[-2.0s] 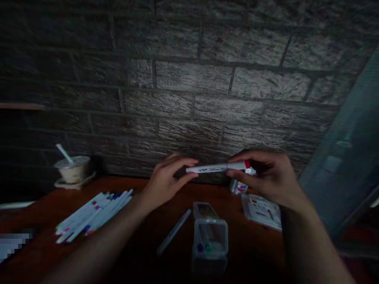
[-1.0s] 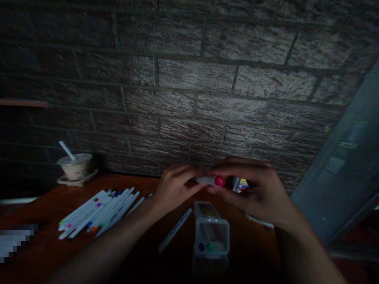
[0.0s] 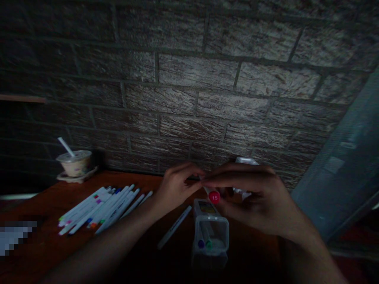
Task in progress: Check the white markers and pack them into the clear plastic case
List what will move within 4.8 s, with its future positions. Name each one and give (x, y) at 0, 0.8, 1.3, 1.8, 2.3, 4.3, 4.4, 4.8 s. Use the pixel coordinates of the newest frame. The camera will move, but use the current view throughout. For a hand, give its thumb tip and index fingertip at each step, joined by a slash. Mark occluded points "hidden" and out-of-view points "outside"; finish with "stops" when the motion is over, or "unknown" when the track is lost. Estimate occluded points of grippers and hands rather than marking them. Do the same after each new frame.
white marker with red ends: (210, 191) (210, 196) (210, 195) (228, 164) (238, 175) (213, 236) stops
left hand: (203, 177)/(204, 179) (204, 178)/(205, 180) (205, 178)/(206, 180) (207, 178)/(210, 173) (215, 190)/(214, 181) unknown
right hand: (213, 198)/(201, 189) (213, 203)/(201, 195) (214, 203)/(201, 195) (237, 155)/(245, 156) (261, 169)/(258, 165) (235, 271)/(214, 253) (230, 265)/(212, 250) (225, 260)/(212, 253)

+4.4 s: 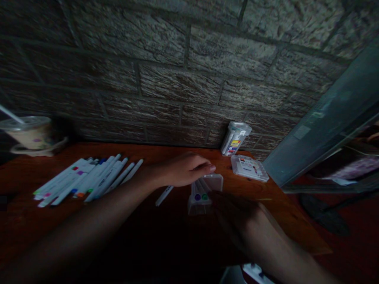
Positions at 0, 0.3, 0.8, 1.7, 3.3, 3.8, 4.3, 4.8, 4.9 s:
white marker with yellow ends: (131, 174) (131, 174) (131, 174) (131, 174) (131, 174) (131, 174) (131, 174) (149, 174) (154, 171)
right hand: (224, 209)/(208, 200) (220, 206)/(208, 203) (219, 206)/(208, 199) (221, 204)/(207, 189) (234, 196)/(218, 190) (221, 150)/(217, 148) (218, 156)/(213, 153) (216, 159)/(210, 154) (215, 159)/(210, 154)

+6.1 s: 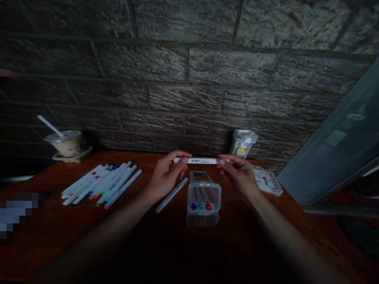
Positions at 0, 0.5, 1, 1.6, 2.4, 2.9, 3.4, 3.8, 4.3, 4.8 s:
left hand: (189, 157)/(192, 157) (187, 159)/(190, 155) (194, 164)/(192, 163) (195, 165)/(192, 163) (193, 162)/(192, 161) (192, 162)/(192, 159) (189, 158)/(192, 157) (185, 157)/(191, 156) (181, 154)/(188, 153) (179, 154)/(188, 153)

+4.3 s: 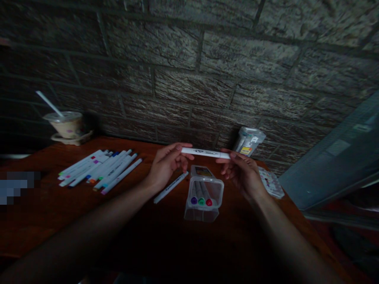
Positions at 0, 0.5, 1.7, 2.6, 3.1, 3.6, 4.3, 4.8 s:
left hand: (185, 146)/(192, 147) (182, 146)/(192, 147) (196, 158)/(194, 156) (197, 159)/(195, 158) (196, 158)/(196, 157) (196, 160)/(195, 158) (190, 153)/(194, 151) (185, 149)/(191, 149)
right hand: (229, 154)/(222, 151) (231, 153)/(222, 150) (217, 160)/(219, 159) (218, 161)/(219, 159) (220, 160)/(220, 158) (220, 161)/(221, 158) (226, 156)/(220, 155) (228, 156)/(221, 154)

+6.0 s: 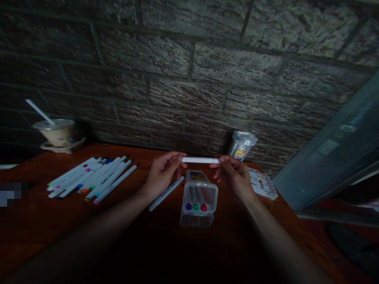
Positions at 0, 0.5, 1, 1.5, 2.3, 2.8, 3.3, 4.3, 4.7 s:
left hand: (185, 157)/(188, 156) (191, 165)/(188, 163) (186, 160)/(189, 159) (189, 163)/(189, 161) (184, 158)/(187, 157) (182, 157)/(186, 155) (179, 155)/(185, 154) (179, 154)/(184, 154) (187, 159)/(187, 157)
right hand: (220, 158)/(215, 158) (210, 166)/(213, 165) (215, 163)/(214, 161) (212, 165)/(213, 162) (217, 161)/(215, 161) (219, 159)/(215, 158) (222, 158)/(216, 157) (222, 158)/(217, 158) (215, 162)/(216, 160)

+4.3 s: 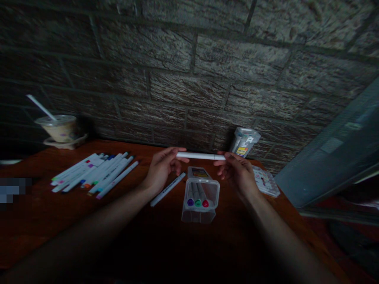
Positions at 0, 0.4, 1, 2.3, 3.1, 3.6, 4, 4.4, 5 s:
left hand: (181, 150)/(186, 150) (189, 155)/(189, 154) (192, 163)/(191, 160) (183, 152)/(188, 152) (184, 151)/(188, 151) (190, 158)/(189, 157) (194, 163)/(189, 162) (192, 161)/(190, 160) (189, 157)/(189, 156)
right hand: (225, 154)/(219, 154) (218, 158)/(218, 156) (212, 162)/(218, 160) (223, 155)/(219, 155) (223, 154)/(219, 153) (216, 159)/(217, 158) (211, 163)/(217, 161) (211, 162)/(217, 161) (213, 160)/(216, 160)

